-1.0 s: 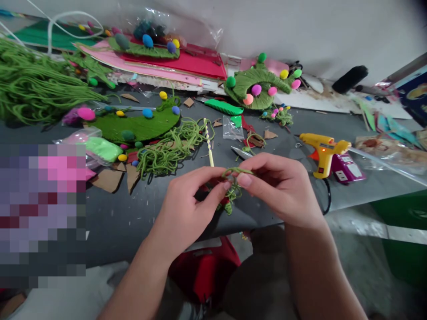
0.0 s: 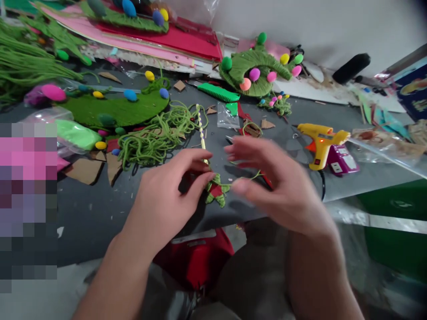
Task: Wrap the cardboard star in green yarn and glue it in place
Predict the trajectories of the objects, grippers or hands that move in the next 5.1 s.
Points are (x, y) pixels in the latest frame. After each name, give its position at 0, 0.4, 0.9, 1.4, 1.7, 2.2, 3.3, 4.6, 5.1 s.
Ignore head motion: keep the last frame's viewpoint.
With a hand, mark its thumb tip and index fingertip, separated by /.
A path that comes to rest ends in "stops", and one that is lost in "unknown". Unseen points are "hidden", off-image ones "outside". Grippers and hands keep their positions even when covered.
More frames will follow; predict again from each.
red star wrapped in green yarn: (216, 190) (216, 190) (216, 190) (216, 190) (216, 190) (222, 210) (218, 178) (201, 172) (195, 166)
strand of green yarn: (257, 175) (226, 183) (243, 173) (241, 169) (215, 174) (241, 164) (222, 159) (267, 158) (233, 160)
left hand: (209, 174)/(211, 157) (207, 179)/(208, 149) (215, 174)/(221, 172) (212, 173)/(218, 169) (207, 172)/(209, 164) (220, 204)/(208, 197) (164, 155)/(167, 158) (204, 175)/(201, 160) (199, 168)/(191, 153)
right hand: (237, 179)/(236, 142) (214, 174)/(218, 175) (247, 167)/(279, 183) (246, 160)/(243, 137) (215, 175)/(211, 176) (243, 163)/(237, 160) (229, 162)/(234, 172) (276, 123)/(270, 150) (233, 154)/(234, 161)

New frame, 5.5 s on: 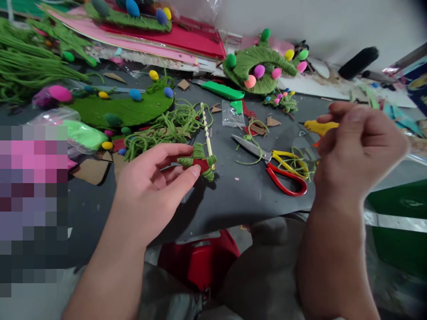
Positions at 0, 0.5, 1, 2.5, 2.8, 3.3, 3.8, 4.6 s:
red star wrapped in green yarn: (201, 164) (206, 166) (206, 166) (208, 166) (206, 163) (207, 167) (221, 182) (212, 170)
strand of green yarn: (302, 160) (226, 167) (302, 162) stops
left hand: (202, 167)/(193, 151) (207, 167)/(197, 153) (209, 167)/(199, 153) (209, 162)/(200, 155) (213, 165)/(202, 156) (212, 168)/(202, 154) (224, 186)/(217, 163) (214, 171)/(209, 157)
right hand: (343, 107)/(328, 107) (232, 165)/(230, 167) (222, 179)/(218, 157) (213, 165)/(213, 153) (211, 162)/(209, 159) (211, 166)/(207, 160) (220, 181)/(217, 177) (222, 171)/(221, 170)

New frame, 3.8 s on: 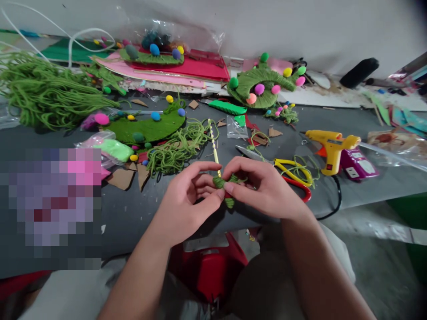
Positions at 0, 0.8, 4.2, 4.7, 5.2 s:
red star wrapped in green yarn: (226, 188) (218, 177) (221, 166) (221, 164) (218, 164)
yellow hot glue gun: (332, 145) (332, 145) hidden hidden (266, 193)
left hand: (229, 191)/(222, 171) (220, 178)/(216, 166) (222, 174)/(216, 162) (221, 174)/(213, 161) (218, 174)/(210, 161)
right hand: (226, 187)/(223, 183) (227, 178)/(226, 177) unknown

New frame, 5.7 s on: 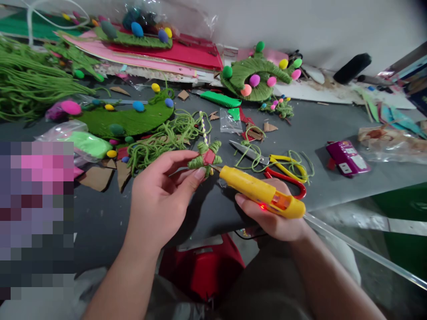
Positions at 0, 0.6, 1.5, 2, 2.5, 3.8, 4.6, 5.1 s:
red star wrapped in green yarn: (208, 157) (207, 157) (210, 162) (213, 164) (210, 161) (207, 159) (208, 164) (213, 168)
yellow hot glue gun: (262, 192) (265, 190) (269, 188) (265, 189) (285, 182) (343, 146) (335, 147) (335, 147)
left hand: (208, 170)/(199, 155) (205, 170)/(197, 154) (210, 173)/(202, 158) (213, 175)/(205, 161) (210, 171)/(200, 158) (203, 171)/(194, 154) (205, 175)/(196, 159) (211, 179)/(202, 163)
right hand: (242, 205)/(260, 214) (243, 203)/(258, 210) (235, 193)/(257, 206) (234, 195)/(255, 209) (248, 184)/(260, 200) (324, 172)/(336, 181) (307, 163)/(305, 164) (307, 160)/(303, 160)

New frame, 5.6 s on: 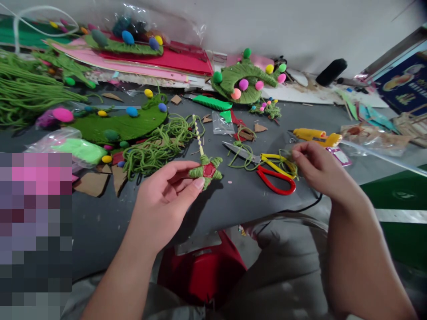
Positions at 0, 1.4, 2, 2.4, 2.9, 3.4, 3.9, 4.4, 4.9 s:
red star wrapped in green yarn: (208, 170) (214, 181) (211, 183) (211, 181) (210, 183) (211, 183) (210, 183) stops
strand of green yarn: (288, 160) (222, 176) (218, 178) (220, 181) (214, 175) (214, 176) (216, 175) (214, 175) (225, 173)
left hand: (208, 179)/(200, 166) (213, 188)/(209, 175) (207, 178)/(206, 174) (208, 177)/(207, 172) (211, 180)/(209, 174) (213, 184)/(208, 176) (211, 181)/(205, 176) (210, 181)/(206, 175) (208, 182)/(201, 174)
right hand: (294, 153)/(292, 155) (225, 178)/(225, 180) (222, 180)/(222, 181) (225, 185)/(226, 189) (218, 179)/(219, 181) (217, 180)/(218, 182) (219, 180)/(216, 177) (219, 180)/(215, 183) (223, 178)/(221, 175)

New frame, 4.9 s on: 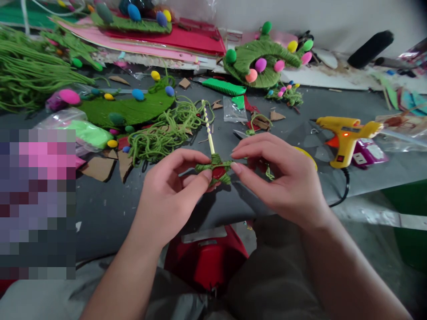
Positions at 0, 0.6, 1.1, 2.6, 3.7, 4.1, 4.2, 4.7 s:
red star wrapped in green yarn: (217, 171) (216, 173) (215, 176) (216, 171) (216, 177) (216, 177) stops
strand of green yarn: (238, 161) (232, 165) (219, 164) (222, 158) hidden hidden hidden hidden
right hand: (234, 168)/(231, 164) (223, 170)/(221, 168) (223, 168)/(220, 171) (223, 163)/(223, 156) (221, 168)/(217, 163) (225, 170)/(221, 162) (225, 170)/(221, 163) (223, 172)/(218, 166)

